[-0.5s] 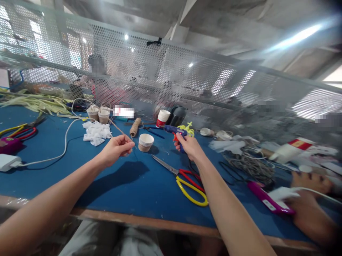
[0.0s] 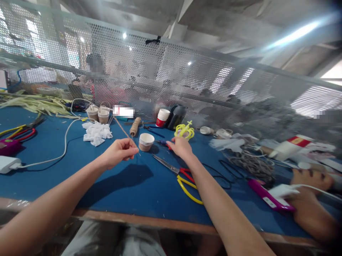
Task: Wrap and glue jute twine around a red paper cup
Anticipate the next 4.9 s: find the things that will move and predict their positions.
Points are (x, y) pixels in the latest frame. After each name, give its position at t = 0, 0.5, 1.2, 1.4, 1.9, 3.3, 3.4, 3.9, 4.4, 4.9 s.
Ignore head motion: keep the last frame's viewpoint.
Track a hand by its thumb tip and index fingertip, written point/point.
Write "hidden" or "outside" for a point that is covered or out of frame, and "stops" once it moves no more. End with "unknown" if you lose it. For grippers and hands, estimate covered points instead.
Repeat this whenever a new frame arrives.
twine-wrapped wire stick: (125, 132) (144, 143) (154, 149) (156, 146) (156, 145) (153, 144) (153, 144) (155, 143) (155, 143) (151, 142)
left hand: (140, 150)/(134, 152) (143, 171)/(140, 172) (143, 162)/(141, 162) (142, 162)/(142, 161) (139, 162)/(139, 166) (141, 163)/(138, 168) (141, 163)/(138, 168) (141, 163)/(137, 167) (143, 163)/(137, 166) (144, 162)/(136, 166)
right hand: (166, 141)/(167, 142) (137, 159)/(140, 157) (144, 161)/(145, 163) (145, 159)/(146, 161) (144, 158)/(146, 159) (143, 155)/(147, 161) (142, 156)/(147, 161) (140, 155)/(146, 159) (140, 153)/(149, 159) (139, 158)/(142, 156)

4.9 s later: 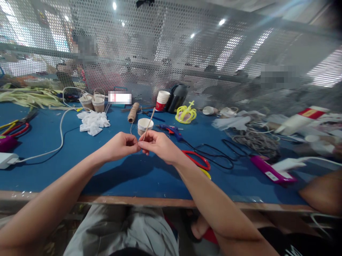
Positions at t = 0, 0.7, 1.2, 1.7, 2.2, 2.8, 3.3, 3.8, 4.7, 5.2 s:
twine-wrapped wire stick: (149, 126) (154, 126) (157, 126) (155, 125) (155, 123) (151, 125) (155, 121) stops
right hand: (137, 144)/(140, 142) (141, 139)/(144, 140) (140, 140)/(146, 141) (138, 139)/(147, 141) (139, 138)/(149, 142) (137, 140)/(141, 140) (143, 138)/(145, 137) (143, 137)/(145, 138) (143, 136)/(147, 138) (142, 137)/(150, 140)

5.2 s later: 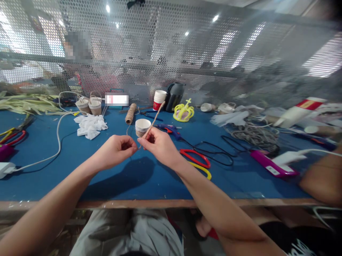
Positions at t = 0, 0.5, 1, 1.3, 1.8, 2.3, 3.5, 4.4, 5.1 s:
twine-wrapped wire stick: (153, 122) (150, 122) (150, 123) (154, 124) (157, 123) (158, 122) (143, 139) (142, 148) (140, 156)
left hand: (135, 149)/(134, 153) (139, 149)/(132, 153) (137, 147)/(130, 152) (135, 144)/(134, 149) (135, 146)/(133, 150) (135, 146)/(134, 149) (141, 142)/(140, 141) (138, 148)/(144, 150) (133, 138)/(132, 139)
right hand: (138, 139)/(147, 142) (137, 140)/(147, 144) (137, 144)/(138, 143) (139, 138)/(142, 140) (139, 136)/(143, 140) (140, 135)/(146, 141) (141, 135)/(145, 142) (137, 136)/(140, 148) (138, 138)/(132, 142)

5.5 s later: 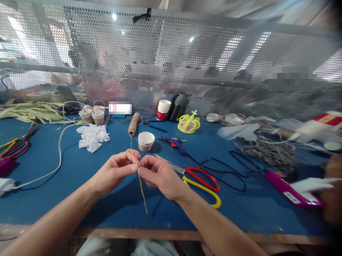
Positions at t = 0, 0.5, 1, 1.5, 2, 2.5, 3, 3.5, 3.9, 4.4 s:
twine-wrapped wire stick: (142, 190) (141, 184) (119, 184) (131, 162) (135, 160) (126, 181) (126, 176) (129, 167) (130, 162) (138, 173)
scissors with red and yellow handles: (189, 176) (189, 176) (189, 176) (189, 176) (189, 176) (186, 174) (190, 172) (168, 173) (161, 176) (155, 166)
left hand: (138, 167)/(137, 167) (139, 161)/(137, 162) (137, 157)/(137, 156) (136, 158)/(138, 158) (139, 160)/(138, 160) (137, 153)/(136, 155) (130, 147)/(129, 149) (124, 137)/(124, 138) (125, 133)/(126, 134) (132, 141)/(132, 144)
right hand: (137, 168)/(143, 170) (136, 165)/(140, 170) (139, 163)/(139, 168) (140, 163)/(138, 165) (146, 158)/(141, 155) (196, 185)/(185, 165) (183, 178)/(180, 171) (183, 202)/(158, 165) (164, 188)/(150, 172) (144, 183)/(149, 155)

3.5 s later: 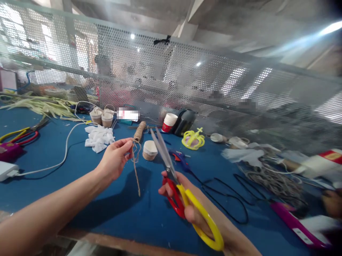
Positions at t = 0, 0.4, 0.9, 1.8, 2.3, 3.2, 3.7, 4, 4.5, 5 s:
twine-wrapped wire stick: (136, 171) (137, 166) (145, 179) (144, 186) (137, 184) (152, 170) stops
scissors with red and yellow handles: (176, 182) (168, 185) (161, 175) (161, 176) (169, 183) (171, 189) stops
left hand: (135, 140)/(134, 141) (136, 137)/(137, 138) (143, 146)/(142, 149) (146, 152)/(141, 157) (146, 154)/(142, 156) (151, 169)/(152, 171) (150, 167)/(152, 165) (149, 167)/(152, 168) stops
right hand: (192, 214)/(164, 174) (171, 197)/(155, 180) (147, 191)/(154, 163) (151, 179)/(156, 169) (169, 190)/(166, 177) (153, 170)/(154, 173) (152, 169)/(154, 172) stops

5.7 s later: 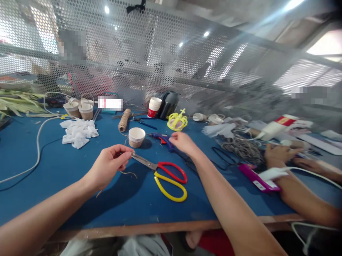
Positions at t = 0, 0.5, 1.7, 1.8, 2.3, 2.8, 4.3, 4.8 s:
blue hot glue gun: (165, 140) (177, 123) (160, 156) (161, 156) (161, 157) (161, 157) (165, 154) (168, 143)
twine-wrapped wire stick: (115, 174) (112, 174) (115, 166) stops
left hand: (135, 152)/(133, 154) (131, 146)/(129, 149) (128, 145)/(128, 146) (128, 145)/(127, 147) (127, 145)/(127, 146) (127, 144)/(126, 145) (128, 141)/(126, 143) (127, 141)/(125, 143)
right hand: (169, 138)/(172, 138) (172, 130)/(174, 131) (156, 158)/(155, 162) (157, 159)/(155, 163) (157, 163)/(157, 163) (157, 161)/(156, 162) (156, 158)/(155, 160) (159, 153)/(159, 155)

